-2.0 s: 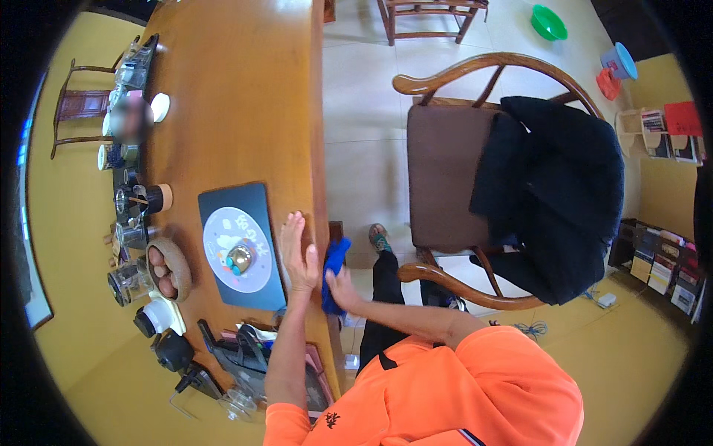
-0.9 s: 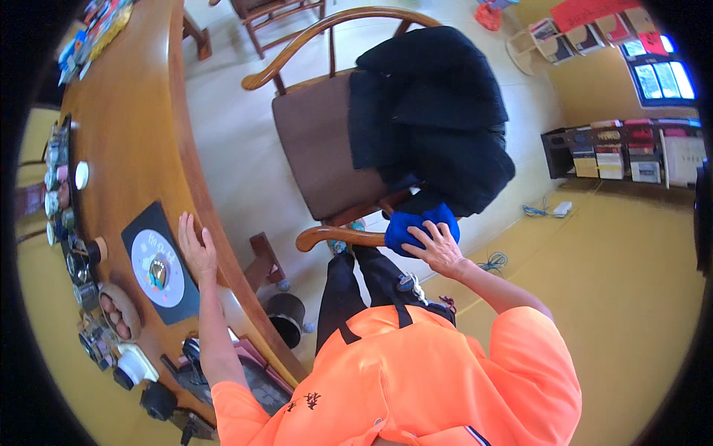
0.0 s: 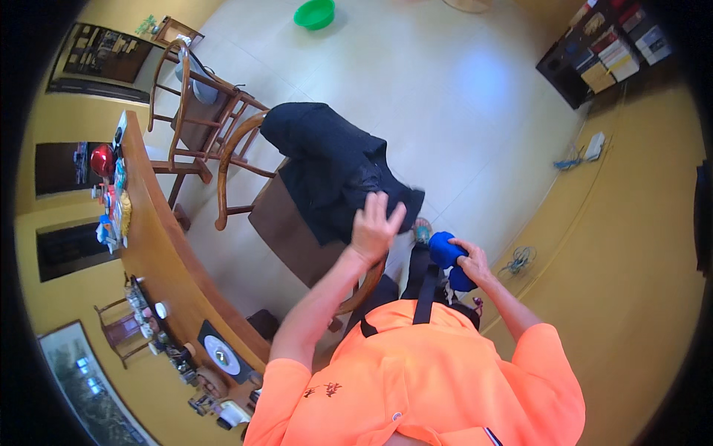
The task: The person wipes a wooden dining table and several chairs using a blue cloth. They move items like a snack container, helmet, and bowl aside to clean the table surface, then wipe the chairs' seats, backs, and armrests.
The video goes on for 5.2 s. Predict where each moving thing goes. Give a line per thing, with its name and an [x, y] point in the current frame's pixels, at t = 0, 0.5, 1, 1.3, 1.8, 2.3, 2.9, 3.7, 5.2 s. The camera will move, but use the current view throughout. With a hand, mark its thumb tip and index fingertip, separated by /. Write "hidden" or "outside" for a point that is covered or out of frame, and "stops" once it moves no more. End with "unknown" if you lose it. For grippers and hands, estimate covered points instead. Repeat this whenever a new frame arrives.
blue cloth: [450, 256] [374, 238] [415, 215] [419, 213] [377, 219] [324, 155] [315, 151] [327, 170] [396, 230]
dark jacket: [336, 169] [314, 146] [346, 168] [358, 168] [350, 167] [342, 152] [334, 147] [344, 152] [338, 160]
left hand: [389, 221]/[402, 206] [311, 163]/[300, 138] [369, 225]/[363, 195] [400, 246]/[408, 225] [311, 132]/[311, 111] [314, 133]/[313, 120] [315, 136]/[317, 120] [312, 132]/[313, 121] [305, 132]/[303, 122]
right hand: [460, 261]/[450, 241] [384, 250]/[386, 223] [419, 211]/[421, 200] [423, 210]/[424, 201] [386, 228]/[379, 216] [326, 167]/[319, 158] [317, 152]/[316, 144] [343, 189]/[331, 177] [400, 236]/[394, 230]

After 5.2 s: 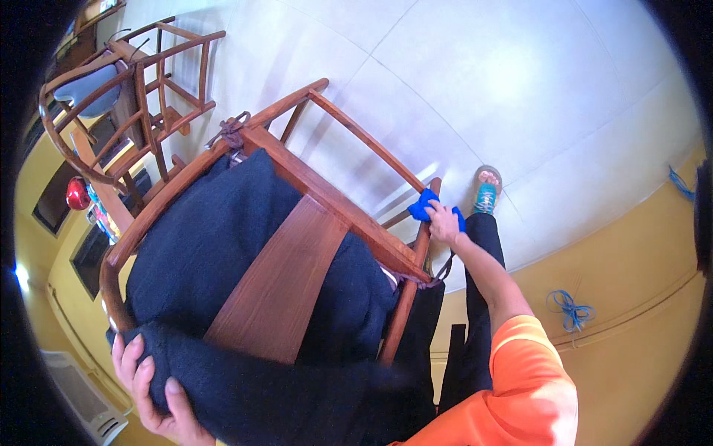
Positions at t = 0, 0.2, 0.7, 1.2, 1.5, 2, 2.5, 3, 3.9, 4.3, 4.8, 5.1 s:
blue cloth: [429, 209] [412, 157] [349, 114] [424, 232] [442, 234] [478, 153] [112, 201] [234, 149] [242, 174] [233, 189] [264, 107] [231, 100]
dark jacket: [256, 334] [255, 313] [220, 261] [248, 357] [254, 401] [261, 386] [255, 353] [293, 310] [272, 307] stops
left hand: [168, 383]/[148, 359] [166, 388]/[144, 364] [180, 400]/[158, 378] [173, 373]/[156, 351] [187, 357]/[167, 346] [186, 345]/[171, 334] [199, 364]/[173, 349] [202, 401]/[169, 358] [135, 237]/[155, 258] [126, 236]/[150, 256] [130, 236]/[150, 254] [130, 219]/[153, 246]
right hand: [434, 221]/[426, 208] [417, 164]/[410, 152] [344, 132]/[338, 131] [434, 234]/[419, 225] [452, 239]/[441, 217] [501, 164]/[460, 91] [106, 198]/[100, 183] [229, 145]/[230, 146] [238, 170]/[242, 176] [236, 182]/[239, 196] [252, 79]/[263, 99] [227, 100]/[235, 110]

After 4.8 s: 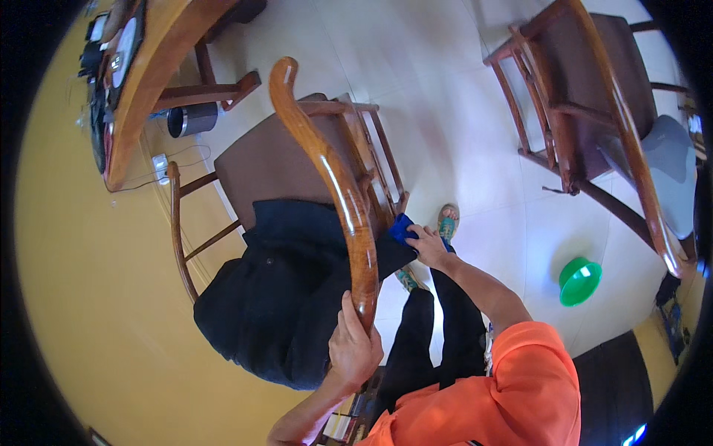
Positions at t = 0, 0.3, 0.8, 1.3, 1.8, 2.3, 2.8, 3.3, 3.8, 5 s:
blue cloth: [402, 230] [434, 201] [382, 121] [427, 164] [356, 30] [286, 145] [257, 189] [249, 169] [326, 151] outside
brown seat cushion: [278, 165] [278, 165] [278, 165] [278, 165] [270, 174] [245, 246] [239, 251] [238, 243] [245, 254] [292, 165]
left hand: [367, 324]/[344, 293] [379, 318]/[349, 285] [394, 338]/[372, 294] [325, 251]/[317, 226] [262, 157]/[254, 137] [247, 257]/[243, 240] [242, 253]/[238, 234] [245, 248]/[240, 227] [257, 259]/[243, 240] [309, 204]/[306, 184]
right hand: [419, 250]/[405, 242] [437, 200]/[428, 186] [386, 125]/[381, 113] [416, 161]/[413, 159] [366, 33]/[355, 28] [293, 143]/[286, 153] [268, 188]/[260, 196] [257, 174]/[246, 179] [333, 156]/[331, 162] outside

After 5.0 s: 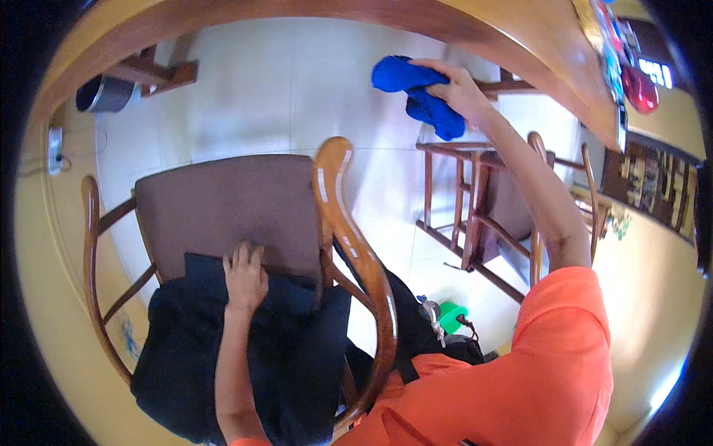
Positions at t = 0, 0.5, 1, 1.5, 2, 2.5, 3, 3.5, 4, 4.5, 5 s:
blue cloth: [419, 94] [450, 246] [463, 188] [440, 260] [588, 238] [567, 130] [548, 123] [556, 123] [555, 147] [497, 191] [525, 164]
brown seat cushion: [510, 198] [510, 198] [510, 198] [510, 198] [510, 198] [510, 198] [510, 198] [506, 185] [537, 204] [541, 224] [539, 223]
left hand: [258, 269]/[256, 247] [362, 334]/[368, 308] [372, 337]/[375, 320] [363, 328]/[371, 312] [532, 239]/[533, 221] [573, 144]/[558, 136] [562, 134]/[538, 130] [568, 144]/[545, 127] [558, 156]/[549, 145] [496, 195]/[500, 200] [512, 163]/[525, 165]
right hand: [427, 94]/[407, 70] [453, 243]/[444, 237] [444, 203]/[446, 193] [448, 269]/[446, 256] [585, 249]/[592, 227] [549, 198]/[551, 189] [493, 139]/[501, 125] [512, 149]/[518, 139] [551, 196]/[555, 186] [557, 211]/[562, 207] [558, 207]/[564, 205]

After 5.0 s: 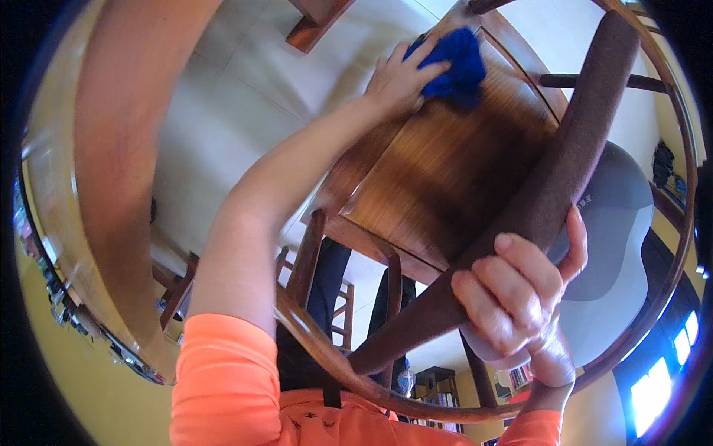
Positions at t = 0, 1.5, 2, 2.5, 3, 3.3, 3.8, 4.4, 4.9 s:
blue cloth: [449, 67] [270, 129] [318, 223] [331, 241] [456, 206] [508, 125] [542, 135] [477, 248] [417, 284]
brown seat cushion: [529, 212] [451, 151] stops
gray lumbar support pillow: [596, 256] [596, 256] [563, 259] [636, 335] [574, 394] [524, 390] [514, 381] [544, 382] [639, 403]
left hand: [423, 93]/[449, 71] [274, 139]/[268, 114] [319, 236]/[311, 215] [337, 243]/[335, 226] [461, 213]/[449, 186] [509, 148]/[510, 126] [542, 155]/[547, 135] [477, 249]/[480, 228] [404, 300]/[405, 266]
right hand: [463, 278]/[465, 284] [533, 257]/[558, 218] [607, 288]/[631, 277] [637, 404]/[646, 384] [567, 444]/[570, 432] [534, 426]/[537, 418] [519, 420]/[525, 410] [551, 421]/[558, 410] unknown

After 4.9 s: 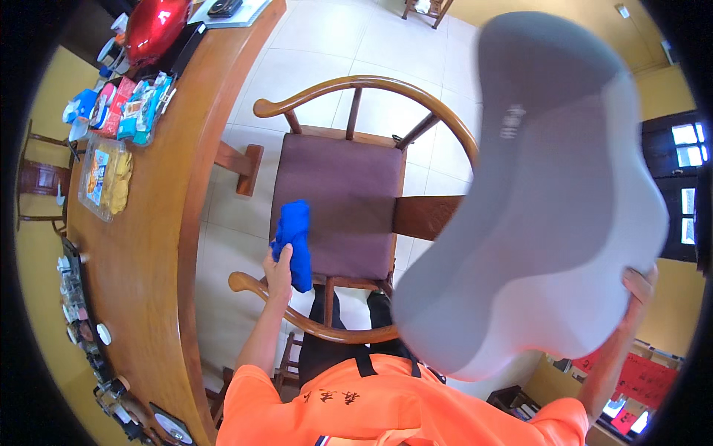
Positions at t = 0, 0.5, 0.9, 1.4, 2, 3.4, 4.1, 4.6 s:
blue cloth: [293, 242] [260, 268] [269, 266] [285, 268] [486, 251] [265, 121] [276, 319] [412, 324]
gray lumbar support pillow: [546, 206] [398, 208] [408, 218] [405, 223] stops
left hand: [287, 246]/[288, 239] [253, 272]/[255, 266] [262, 271]/[265, 264] [281, 275]/[283, 265] [438, 313]/[432, 286] [442, 317]/[429, 304] [444, 301]/[430, 289] [463, 338]/[461, 334]
right hand: [624, 276]/[625, 247] [431, 205]/[431, 193] [439, 214]/[442, 198] [440, 222]/[459, 194] [481, 287]/[489, 268] [275, 119]/[262, 121] [290, 317]/[277, 319] [429, 323]/[415, 330]

